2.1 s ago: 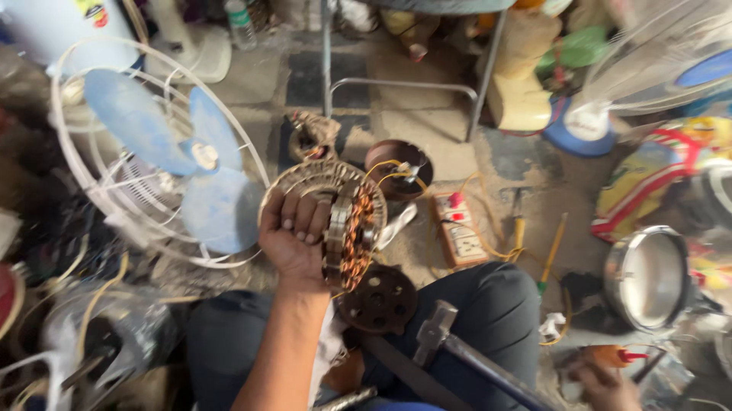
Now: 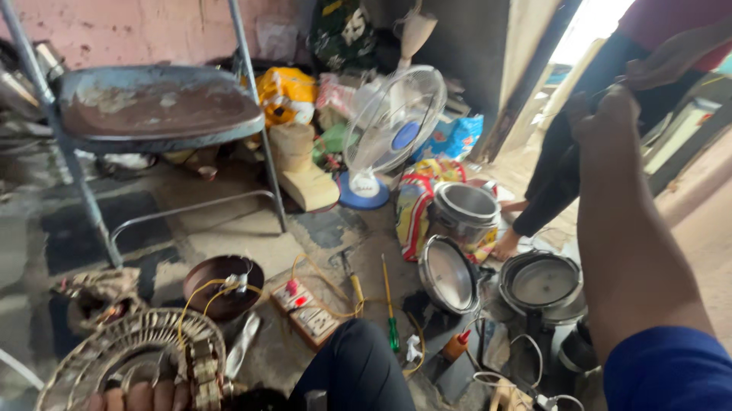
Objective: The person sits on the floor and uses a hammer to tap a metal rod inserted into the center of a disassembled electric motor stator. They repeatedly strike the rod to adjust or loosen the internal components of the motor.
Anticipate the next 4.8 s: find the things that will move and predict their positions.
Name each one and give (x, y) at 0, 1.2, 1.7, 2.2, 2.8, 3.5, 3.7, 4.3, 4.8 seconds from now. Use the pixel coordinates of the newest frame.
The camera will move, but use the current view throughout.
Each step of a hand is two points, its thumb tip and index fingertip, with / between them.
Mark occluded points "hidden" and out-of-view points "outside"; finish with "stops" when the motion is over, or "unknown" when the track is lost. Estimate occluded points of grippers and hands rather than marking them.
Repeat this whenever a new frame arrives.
right hand: (605, 158)/(604, 156) (436, 410)/outside (344, 381)/(336, 343) (218, 403)/(211, 398) outside/(183, 360) outside/(192, 373) outside/(190, 386) outside outside/(181, 362)

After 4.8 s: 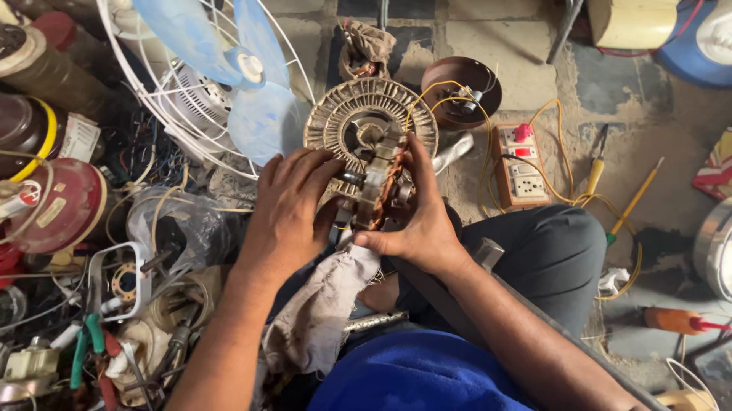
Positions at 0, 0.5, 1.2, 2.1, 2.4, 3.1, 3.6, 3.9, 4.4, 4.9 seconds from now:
copper-wound motor stator: (381, 183) (385, 207) (378, 204) (265, 268) (281, 277) (288, 289) (280, 283) stops
steel motor shaft with bearing: (355, 179) (410, 206) (399, 217) (447, 191) (432, 182) (429, 179) (435, 190) (414, 186) (427, 186) (443, 180)
left hand: (339, 197)/(334, 156) (356, 220)/(354, 201) (397, 219)/(352, 171) (262, 256)/(247, 244) (267, 268)/(263, 256) (274, 279)/(249, 257) (316, 256)/(299, 227) (391, 222)/(376, 186) (396, 213)/(378, 187) (389, 201)/(390, 195)
right hand: (361, 243)/(416, 133) (386, 278)/(405, 147) (363, 255)/(402, 162) (481, 204)/(465, 202) (469, 202)/(449, 207) (436, 206)/(424, 193) (429, 201)/(426, 186) (424, 191)/(414, 178) (443, 183)/(433, 168) (457, 178)/(455, 163)

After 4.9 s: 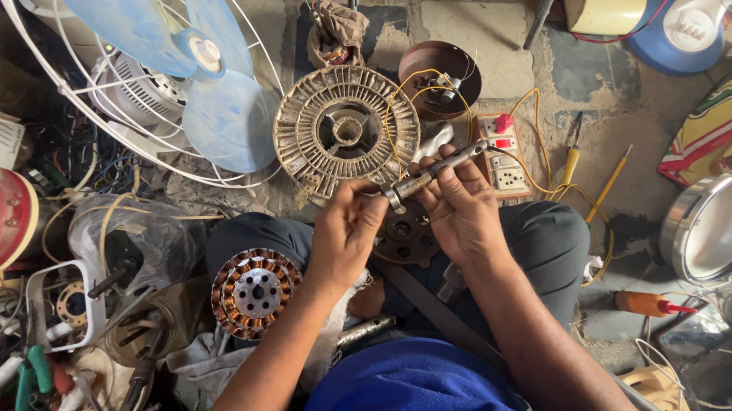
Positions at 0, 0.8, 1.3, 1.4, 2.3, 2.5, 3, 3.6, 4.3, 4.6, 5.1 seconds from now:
steel motor shaft with bearing: (435, 172) (380, 226) (380, 189) (370, 146) (336, 122) (336, 119) (337, 131) (332, 130) (340, 123) (337, 128) (325, 107)
left hand: (380, 200)/(377, 191) (377, 251)/(374, 224) (358, 189)/(352, 181) (342, 148)/(338, 145) (324, 133)/(312, 127) (324, 132)/(313, 124) (318, 143)/(317, 127) (319, 139)/(313, 128) (325, 135)/(322, 123) (323, 136)/(320, 122) (315, 124)/(307, 115)
right hand: (447, 169)/(443, 151) (382, 239)/(379, 222) (399, 188)/(400, 181) (395, 153)/(401, 135) (473, 300)/(475, 270) (470, 310)/(463, 290) (472, 311)/(466, 292) (450, 335)/(441, 301) (459, 332)/(449, 297) (460, 340)/(436, 305) (479, 355)/(457, 308)

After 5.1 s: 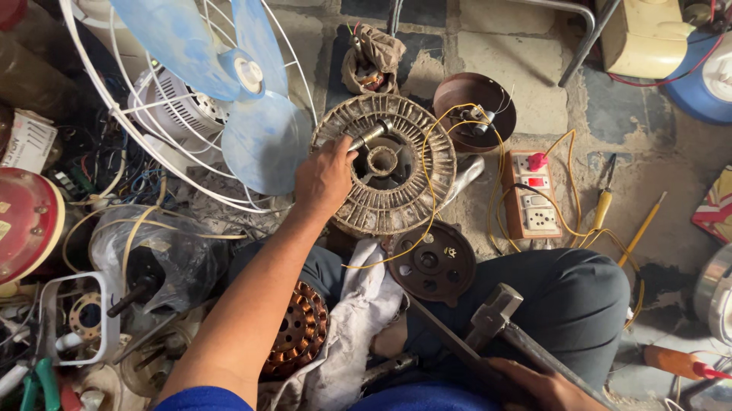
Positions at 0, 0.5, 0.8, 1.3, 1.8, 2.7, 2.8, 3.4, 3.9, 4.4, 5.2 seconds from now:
steel motor shaft with bearing: (365, 137) (362, 127) (358, 128) (366, 120) (366, 119) (384, 141) (387, 141) (379, 140) (379, 142) (379, 140) (375, 147)
long flat metal file: (465, 352) (472, 307) (518, 230) (442, 188) (429, 161) (478, 149) (486, 124) (430, 138) (415, 135) (418, 130) (420, 146)
left hand: (353, 153)/(345, 143) (348, 144)/(343, 131) (346, 145)/(342, 129) (354, 132)/(348, 127) (355, 132)/(348, 129) (380, 159)/(370, 158) stops
right hand: (505, 403)/(483, 351) (547, 393)/(543, 326) (538, 339)/(541, 286) (429, 211)/(444, 161) (431, 207)/(442, 155) (493, 234)/(514, 175) (510, 210)/(523, 166) (464, 177)/(474, 160) (450, 172)/(434, 134) (446, 170)/(434, 131) (456, 175)/(440, 136)

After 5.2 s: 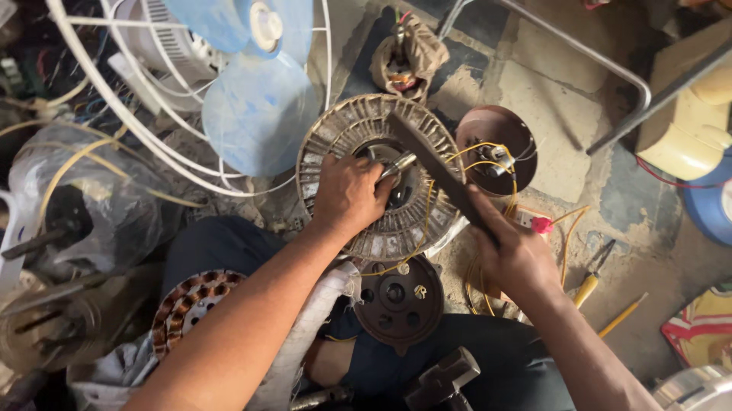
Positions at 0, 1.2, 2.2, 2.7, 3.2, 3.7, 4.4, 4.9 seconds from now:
steel motor shaft with bearing: (398, 166) (394, 170) (392, 169) (406, 157) (408, 153) (404, 152) (404, 161) (411, 153)
long flat metal file: (444, 179) (444, 177) (444, 181) (477, 184) (490, 167) (442, 182) (443, 175) (472, 173)
right hand: (475, 234)/(477, 186) (479, 236)/(476, 191) (481, 235)/(481, 190) (492, 229)/(503, 185) (505, 233)/(522, 183) (479, 235)/(482, 190) (476, 230)/(477, 183) (485, 220)/(498, 174)

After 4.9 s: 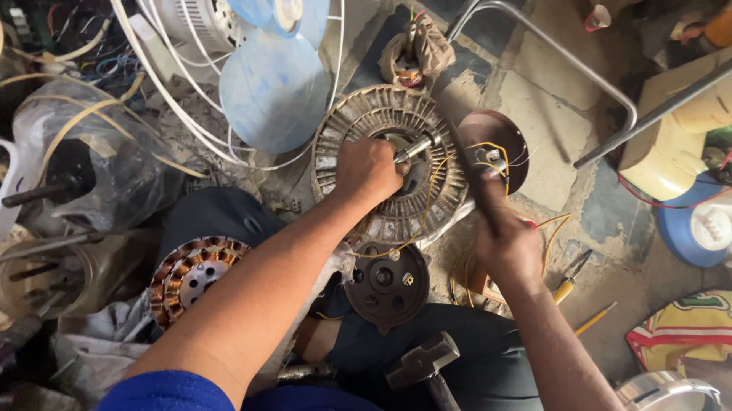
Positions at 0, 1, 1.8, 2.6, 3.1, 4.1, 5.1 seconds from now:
long flat metal file: (471, 169) (447, 169) (469, 157) (469, 174) (463, 168) (458, 170) (456, 173)
right hand: (480, 214)/(495, 171) (467, 224)/(474, 181) (480, 220)/(496, 176) (485, 221)/(504, 178) (483, 225)/(489, 179) (476, 228)/(486, 183) (476, 230)/(485, 188)

